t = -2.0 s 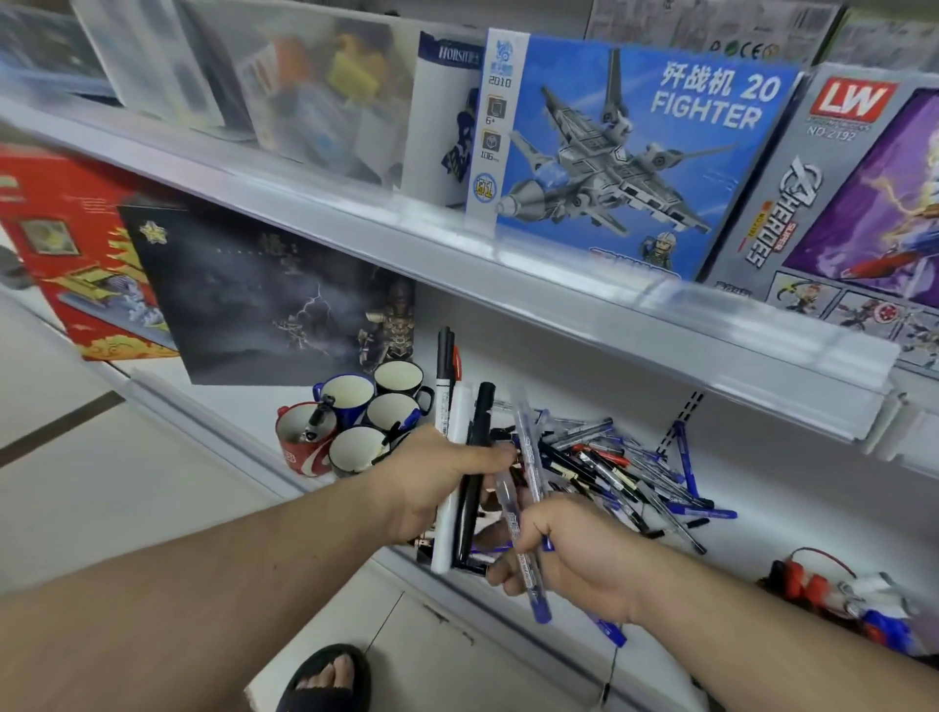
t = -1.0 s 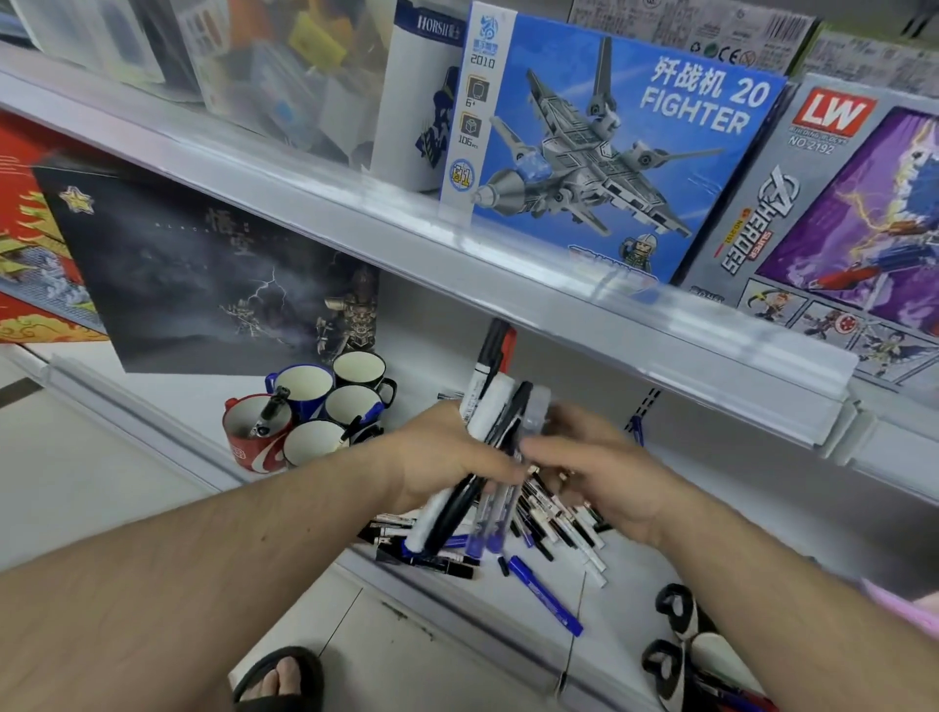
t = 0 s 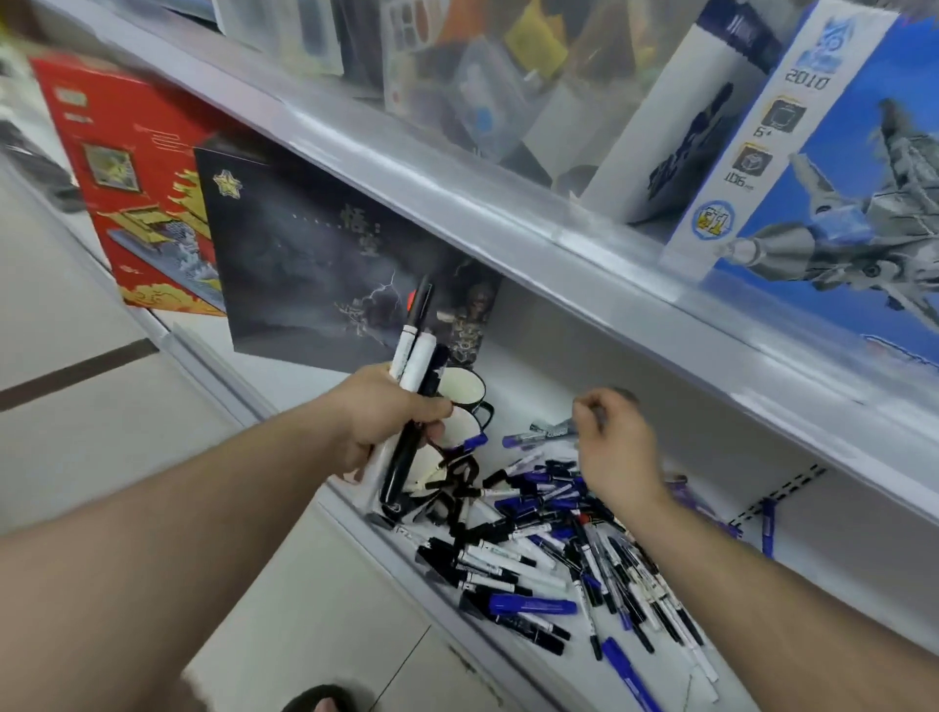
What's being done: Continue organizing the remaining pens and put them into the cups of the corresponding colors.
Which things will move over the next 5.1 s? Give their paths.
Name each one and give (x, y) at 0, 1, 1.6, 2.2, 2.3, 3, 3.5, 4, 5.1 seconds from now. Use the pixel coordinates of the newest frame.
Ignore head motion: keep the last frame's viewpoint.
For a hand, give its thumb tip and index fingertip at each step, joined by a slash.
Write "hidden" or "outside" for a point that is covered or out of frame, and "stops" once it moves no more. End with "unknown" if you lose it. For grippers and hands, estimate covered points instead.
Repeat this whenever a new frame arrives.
pair of clear pens with blue ends: (560, 429) hidden (443, 372) stops
black marker: (411, 437) (398, 437) (540, 532) (543, 500) (552, 494) (440, 397) hidden hidden (463, 449)
white marker: (396, 417) (376, 440) (507, 522) (483, 520) (450, 508) (353, 441) (387, 444) (560, 501) outside
red-capped marker: (411, 302) (388, 331) (558, 404) (459, 374) (445, 369) (359, 343) (382, 386) (555, 447) (785, 586)
pair of white markers with black caps: (405, 346) (374, 362) (530, 430) (472, 438) (451, 426) (341, 376) (362, 391) (531, 444) (741, 589)
left hand: (447, 413)/(441, 409) (426, 416)/(430, 414) (581, 514)/(599, 518) (535, 494)/(538, 492) (503, 475)/(495, 481) (367, 381)/(375, 403) (389, 407)/(405, 404) (568, 465)/(598, 468) (744, 623)/(755, 614)
right hand: (578, 407)/(570, 414) (514, 378)/(517, 370) (568, 455)/(561, 476) (569, 525)/(566, 514) (592, 501)/(588, 504) (453, 399)/(445, 383) (449, 403)/(440, 385) (545, 580)/(548, 538) outside

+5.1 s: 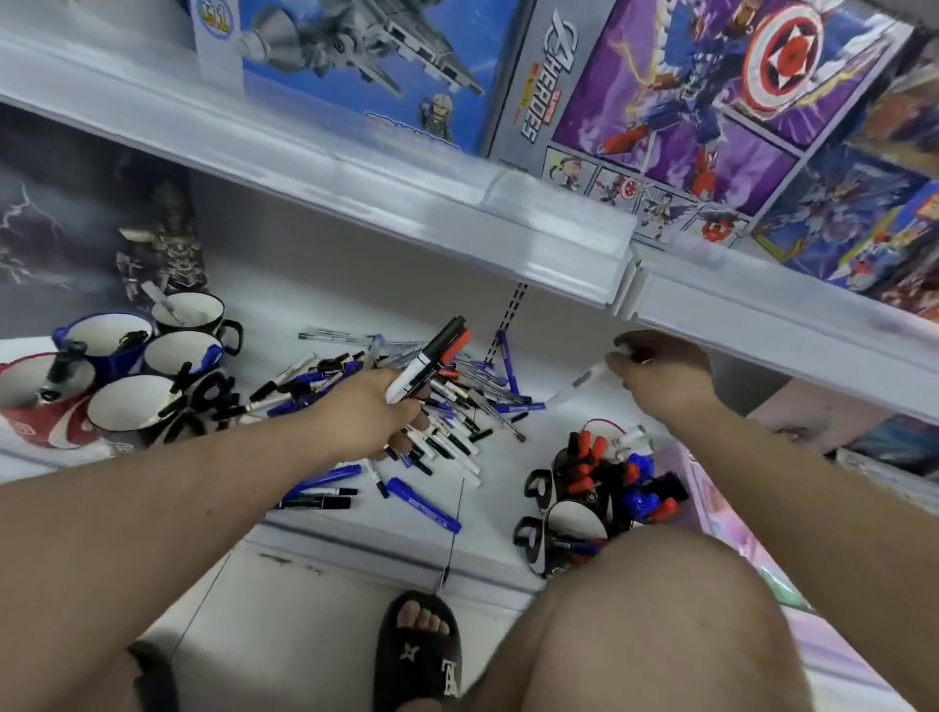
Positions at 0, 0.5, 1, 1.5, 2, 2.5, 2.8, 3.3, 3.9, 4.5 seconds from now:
white marker: (584, 380) (622, 420) hidden hidden hidden (617, 425) stops
red-capped marker: (440, 363) (500, 395) (476, 397) (441, 402) (492, 366) (647, 445) (666, 484) (593, 512) hidden hidden
pair of white markers with black caps: (412, 377) (475, 398) (450, 395) (421, 394) (407, 385) (513, 420) (502, 436) (504, 452) (515, 439) (709, 487)
left hand: (416, 400)/(427, 391) (482, 421)/(492, 421) (463, 424)/(476, 421) (441, 418)/(460, 420) (421, 410)/(430, 429) (513, 416)/(520, 441) (504, 443)/(499, 464) (504, 462)/(511, 474) (518, 458)/(539, 447) (518, 487)/(523, 429)
right hand: (607, 354)/(608, 349) (651, 405)/(648, 397) (611, 409)/(605, 401) (451, 358)/(460, 367) (543, 331)/(538, 332) (691, 431)/(682, 418) (719, 475)/(717, 460) (608, 512)/(607, 508) (585, 408)/(573, 417) (733, 480)/(728, 482)

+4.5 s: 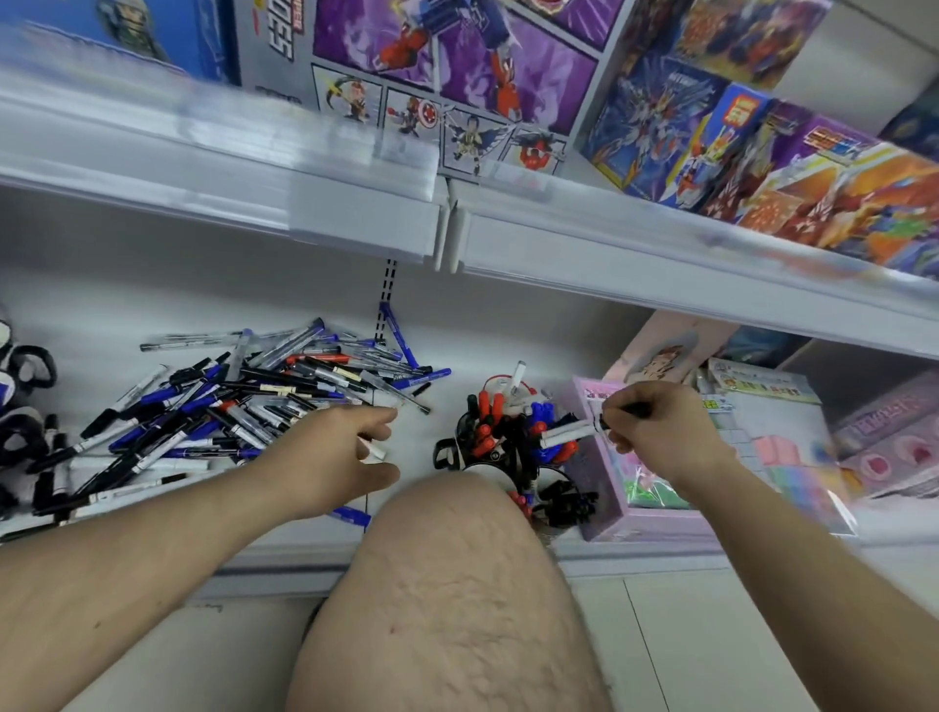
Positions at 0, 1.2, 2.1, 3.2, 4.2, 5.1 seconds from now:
thick blue marker: (349, 515) (349, 515) (349, 515) (342, 473) (363, 456) (140, 446)
white marker with printed label: hidden hidden hidden (219, 424) (294, 415) outside
left hand: (401, 471)/(401, 407) (301, 488)/(314, 442) (154, 447)/(167, 414) (194, 476)/(212, 454) (180, 472)/(197, 465) (107, 314)/(143, 298)
right hand: (610, 414)/(604, 417) (507, 428)/(503, 435) (306, 523)/(337, 411) (302, 484)/(341, 413) (330, 466)/(333, 444) (67, 347)/outside

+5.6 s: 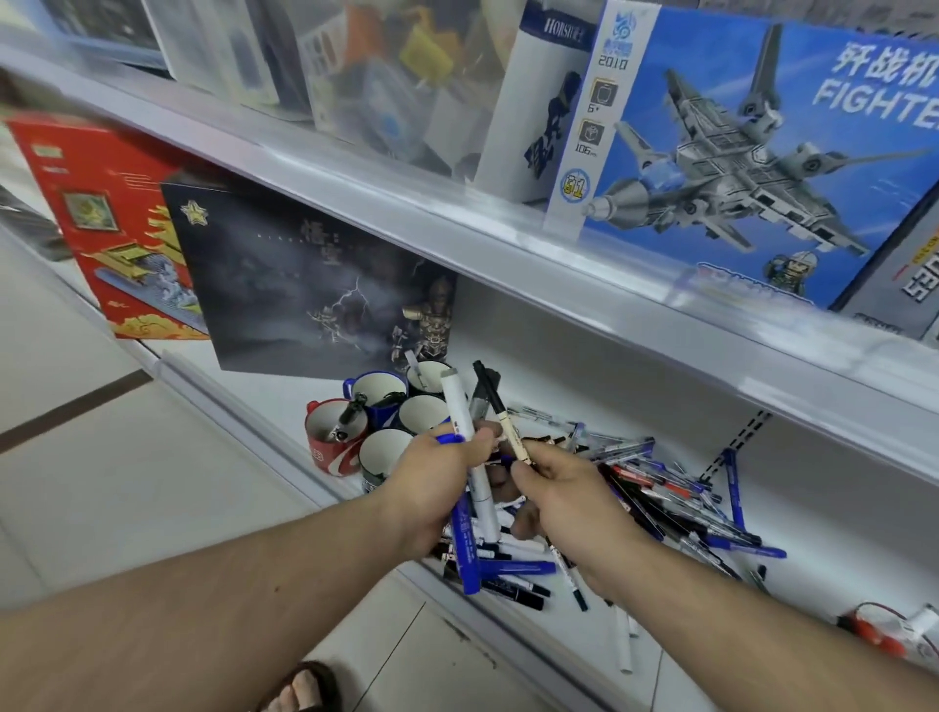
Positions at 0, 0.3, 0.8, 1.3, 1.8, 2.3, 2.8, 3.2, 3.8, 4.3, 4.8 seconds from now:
thick blue marker: (461, 514) (437, 503) (415, 483) (326, 477) (311, 429) (319, 447) (432, 490) (544, 554) (671, 601) (661, 596) (654, 590)
white marker with printed label: (471, 455) (442, 447) (436, 425) (354, 420) (321, 381) (339, 403) (470, 477) (722, 527) outside outside hidden
cream and black pen: (508, 426) (480, 436) (468, 453) (457, 431) (397, 447) hidden hidden hidden hidden hidden hidden
silver marker with dark cap: (481, 399) (456, 381) (459, 375) (382, 378) (340, 339) (376, 366) (516, 432) (634, 487) (777, 551) (759, 550) (755, 554)
left hand: (493, 433)/(508, 433) (471, 421)/(481, 423) (476, 422)/(482, 421) (371, 456)/(390, 429) (346, 407)/(347, 379) (353, 437)/(360, 411) (458, 506)/(476, 507) (601, 542)/(645, 516) (720, 599)/(785, 586) (703, 590)/(769, 588) (689, 591)/(760, 597)
right hand: (512, 459)/(486, 450) (488, 476)/(462, 483) (486, 430)/(495, 397) (479, 398)/(484, 379) (414, 431)/(422, 431) (414, 398)/(404, 398) (476, 454)/(480, 454) (780, 498)/(780, 486) outside outside (904, 583)/(895, 577)

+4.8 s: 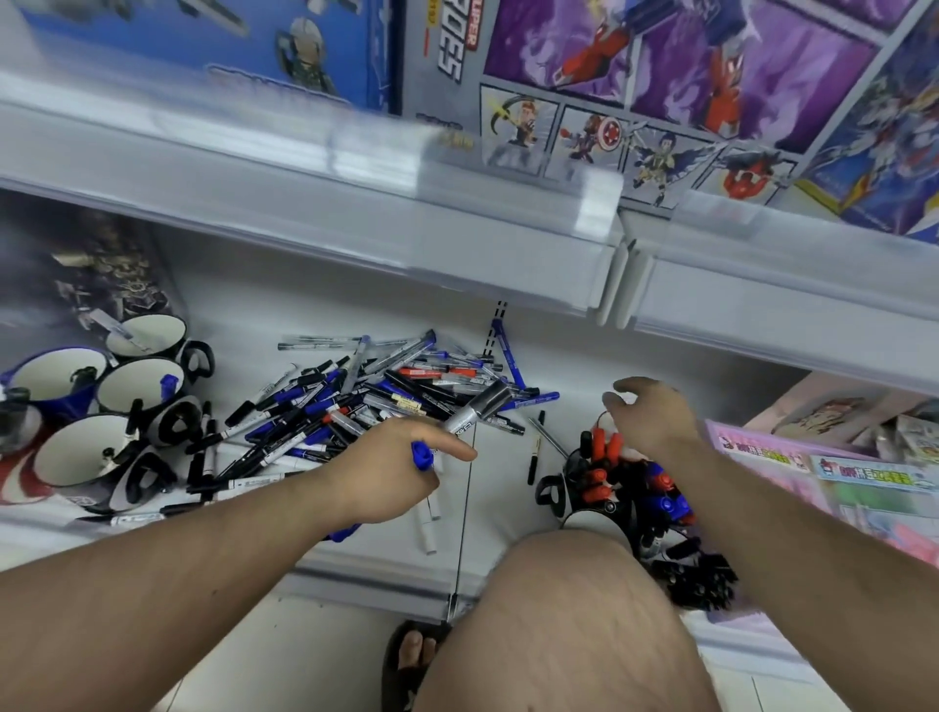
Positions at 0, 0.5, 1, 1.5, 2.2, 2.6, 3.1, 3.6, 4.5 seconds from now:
thick blue marker: (389, 487) (383, 469) (117, 509) outside outside outside (296, 411) (639, 416) (679, 475)
silver marker with dark cap: (465, 417) (445, 417) (240, 400) (62, 373) (6, 427) stops
left hand: (431, 471)/(479, 453) (398, 475)/(450, 466) (166, 484)/(209, 460) outside outside outside (304, 408)/(296, 335) (554, 474)/(561, 402) (559, 475)/(564, 428)
right hand: (609, 390)/(608, 387) (470, 391)/(469, 387) (289, 367)/(272, 363) (93, 337)/(86, 308) (24, 425)/(4, 415) (63, 361)/(3, 366) (322, 377)/(301, 359) (686, 387)/(669, 360) (698, 473)/(695, 456)

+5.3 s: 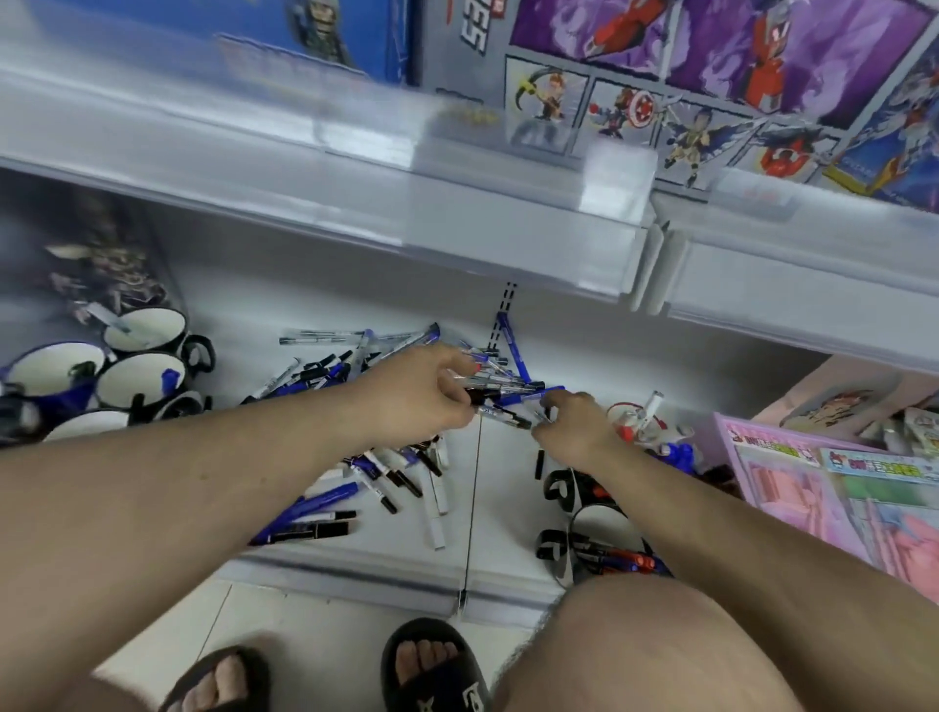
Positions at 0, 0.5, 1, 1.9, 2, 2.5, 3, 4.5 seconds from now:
translucent gray pen: hidden hidden (382, 431) (331, 383) (319, 386) (314, 394) (322, 397) (344, 411)
bunch of black and clear pens: hidden hidden (487, 454) (487, 390) (481, 390) (472, 404) (486, 421) (433, 453)
left hand: (469, 409)/(479, 368) (380, 421)/(391, 392) (380, 442)/(384, 414) (351, 383)/(349, 411) (338, 392)/(338, 413) (332, 401)/(327, 425) (341, 410)/(332, 431) (356, 425)/(343, 439)

